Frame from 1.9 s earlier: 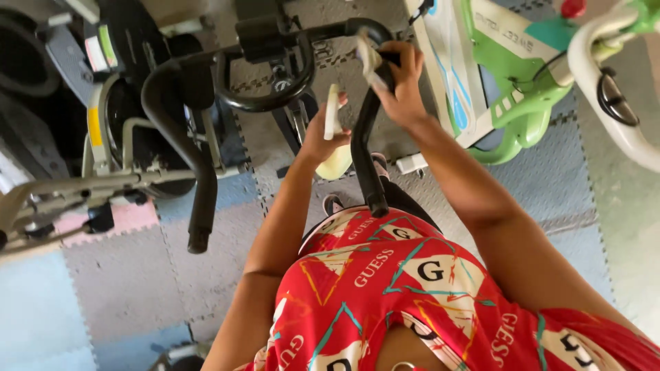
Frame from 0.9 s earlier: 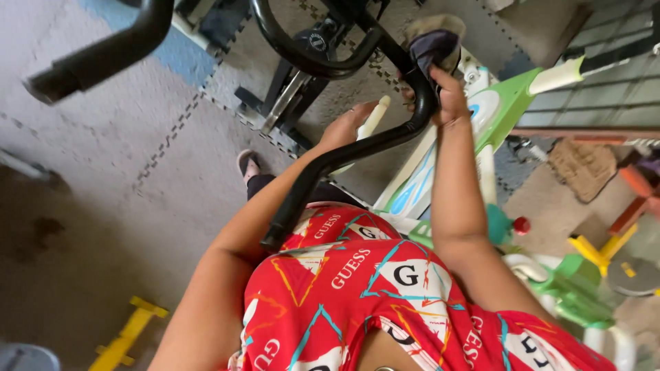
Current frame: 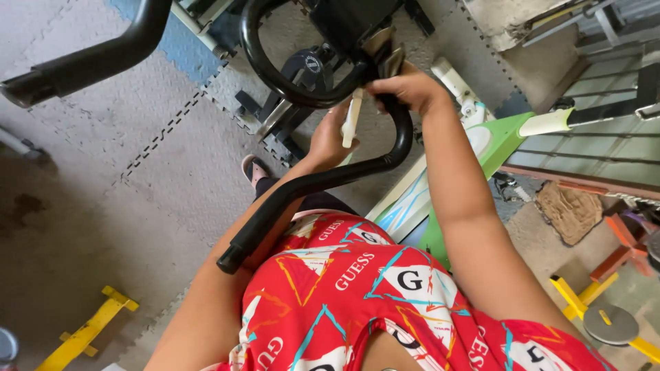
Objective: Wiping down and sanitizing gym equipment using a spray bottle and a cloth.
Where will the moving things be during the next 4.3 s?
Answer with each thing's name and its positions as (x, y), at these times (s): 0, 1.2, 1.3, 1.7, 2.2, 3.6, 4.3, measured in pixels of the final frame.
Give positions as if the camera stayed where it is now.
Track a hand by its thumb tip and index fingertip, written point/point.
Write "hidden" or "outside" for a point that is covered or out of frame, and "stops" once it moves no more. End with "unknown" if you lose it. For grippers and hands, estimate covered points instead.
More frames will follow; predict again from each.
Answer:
pale yellow spray bottle with white nozzle: (349, 140) (333, 137) (328, 134) (314, 134) (286, 134) (239, 132) (225, 85)
beige and purple cloth with black pad: (382, 58) (381, 76) (397, 54) (364, 39) (333, 71) (192, 19) hidden
left hand: (355, 143)/(351, 96) (345, 131)/(336, 94) (342, 127)/(332, 85) (328, 128)/(320, 81) (301, 131)/(303, 86) (269, 112)/(259, 63) (246, 90)/(254, 38)
right hand: (371, 87)/(367, 82) (373, 84)/(377, 72) (377, 71)/(374, 64) (348, 66)/(363, 66) (326, 82)/(342, 74) (215, 46)/outside (252, 2)/outside

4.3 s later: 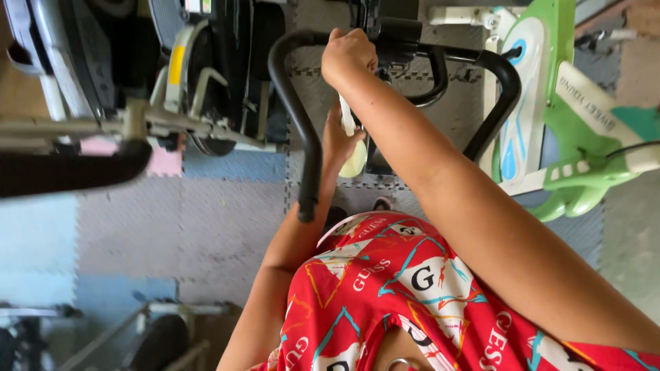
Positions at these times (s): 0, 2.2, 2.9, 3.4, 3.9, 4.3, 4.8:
pale yellow spray bottle with white nozzle: (352, 141) (380, 117) (374, 115) (357, 119) (326, 114) (338, 113) (339, 122)
beige and purple cloth with black pad: hidden (393, 9) (422, 23) (475, 88) (402, 78) (406, 64) (397, 73)
left hand: (368, 132)/(349, 98) (391, 100)/(381, 68) (387, 101)/(377, 66) (373, 108)/(360, 77) (338, 111)/(333, 72) (354, 107)/(354, 76) (362, 104)/(357, 79)
right hand: (338, 77)/(348, 35) (397, 32)/(402, 13) (423, 36)/(430, 15) (478, 88)/(471, 76) (412, 64)/(400, 43) (411, 66)/(396, 48) (392, 70)/(383, 60)

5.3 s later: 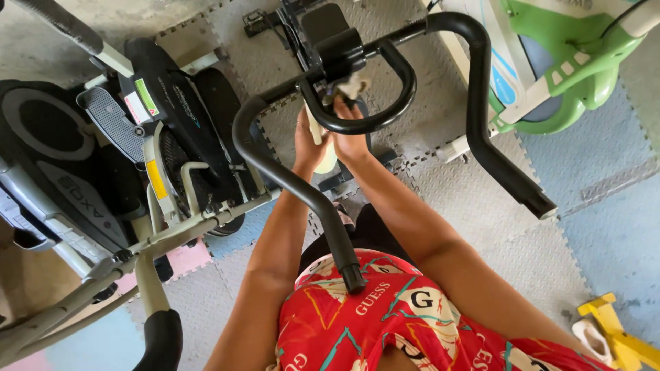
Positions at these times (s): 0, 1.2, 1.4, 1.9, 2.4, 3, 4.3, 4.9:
pale yellow spray bottle with white nozzle: (322, 146) (320, 153) (304, 156) (245, 158) (234, 75) (288, 42) (280, 81) (263, 107)
beige and purple cloth with black pad: (348, 90) (352, 126) (339, 174) (381, 134) (325, 14) (309, 19) (305, 75) (290, 66)
left hand: (333, 130)/(312, 100) (330, 144)/(309, 113) (310, 150)/(288, 118) (251, 134)/(226, 114) (246, 64)/(202, 18) (297, 20)/outside (282, 41)/(271, 49) (270, 84)/(257, 76)
right hand: (341, 98)/(334, 90) (352, 131)/(346, 127) (345, 170)/(338, 167) (389, 150)/(370, 125) (338, 41)/(338, 23) (317, 40)/(296, 22) (336, 89)/(322, 80) (324, 87)/(313, 93)

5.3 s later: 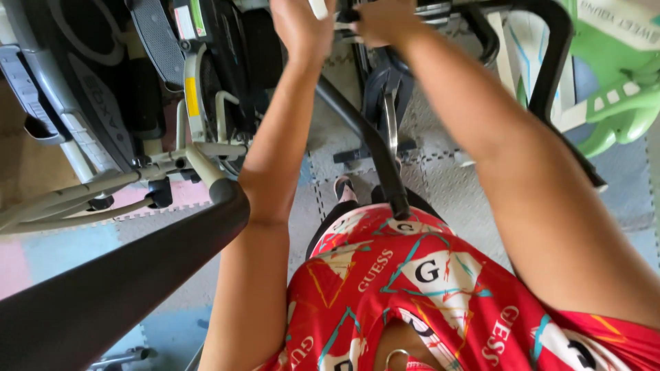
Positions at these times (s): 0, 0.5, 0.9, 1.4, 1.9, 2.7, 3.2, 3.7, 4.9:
pale yellow spray bottle with white nozzle: (318, 12) (272, 41) (283, 62) (282, 85) (268, 97) (272, 99) (278, 108) (318, 151) (358, 182)
beige and purple cloth with black pad: (349, 19) (329, 15) (342, 87) (346, 54) (277, 41) (329, 42) (287, 77) (347, 141) (369, 156)
left hand: outside (283, 9)/(256, 11) (290, 47)/(260, 8) (293, 73)/(261, 27) (269, 85)/(231, 55) (276, 88)/(240, 49) (279, 90)/(248, 58) (322, 127)/(311, 99) (367, 168)/(332, 136)
right hand: (351, 26)/(355, 7) (337, 31)/(337, 16) (357, 83)/(341, 75) (360, 44)/(351, 39) (297, 58)/(299, 48) (328, 34)/(317, 39) (309, 83)/(307, 64) (370, 157)/(344, 125) (382, 166)/(366, 145)

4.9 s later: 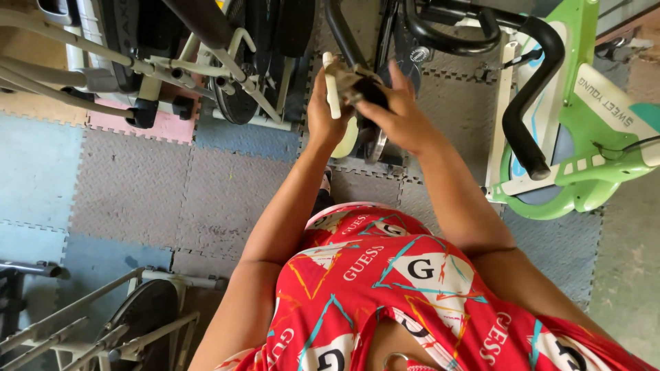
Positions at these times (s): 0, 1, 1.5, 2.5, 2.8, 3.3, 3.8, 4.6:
pale yellow spray bottle with white nozzle: (340, 118) (323, 107) (299, 86) (331, 97) (330, 169) (337, 183) (346, 197) (438, 195)
beige and purple cloth with black pad: (359, 88) (346, 82) outside (338, 122) (331, 125) (339, 125) (348, 145) (521, 166)
left hand: (353, 108)/(332, 62) (331, 83)/(316, 50) (310, 80)/(300, 31) (340, 122)/(348, 90) (344, 145)/(337, 114) (352, 175)/(346, 155) (360, 182)/(345, 157) (446, 193)/(463, 152)
right hand: (368, 97)/(360, 80) (363, 85)/(353, 67) outside (332, 148)/(328, 123) (338, 139)/(330, 115) (345, 134)/(338, 119) (360, 148)/(352, 148) (503, 183)/(561, 160)

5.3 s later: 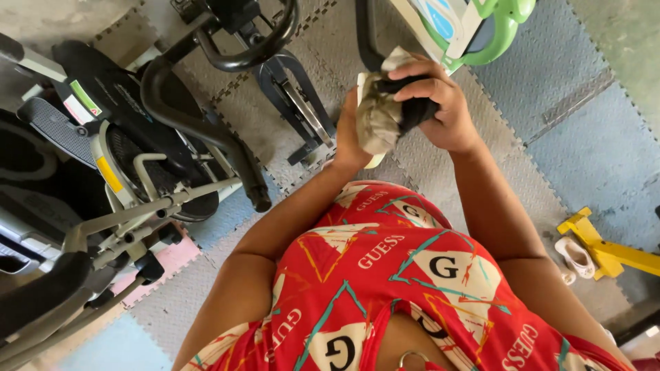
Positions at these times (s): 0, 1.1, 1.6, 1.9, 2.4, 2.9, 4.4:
pale yellow spray bottle with white nozzle: (369, 150) (287, 131) (294, 114) (301, 107) (308, 104) (328, 62) (318, 97)
beige and purple cloth with black pad: (392, 103) (201, 39) (281, 3) outside (328, 40) outside (310, 15)
left hand: (390, 123)/(367, 82) (285, 102)/(261, 91) (299, 102)/(266, 73) (306, 95)/(272, 64) (308, 94)/(275, 65) (332, 47)/(302, 28) (327, 94)/(287, 69)
right hand: (406, 104)/(400, 94) (210, 60)/(191, 39) (289, 13)/outside (339, 1)/(329, 1) (338, 44)/(322, 44) outside (320, 15)/(302, 37)

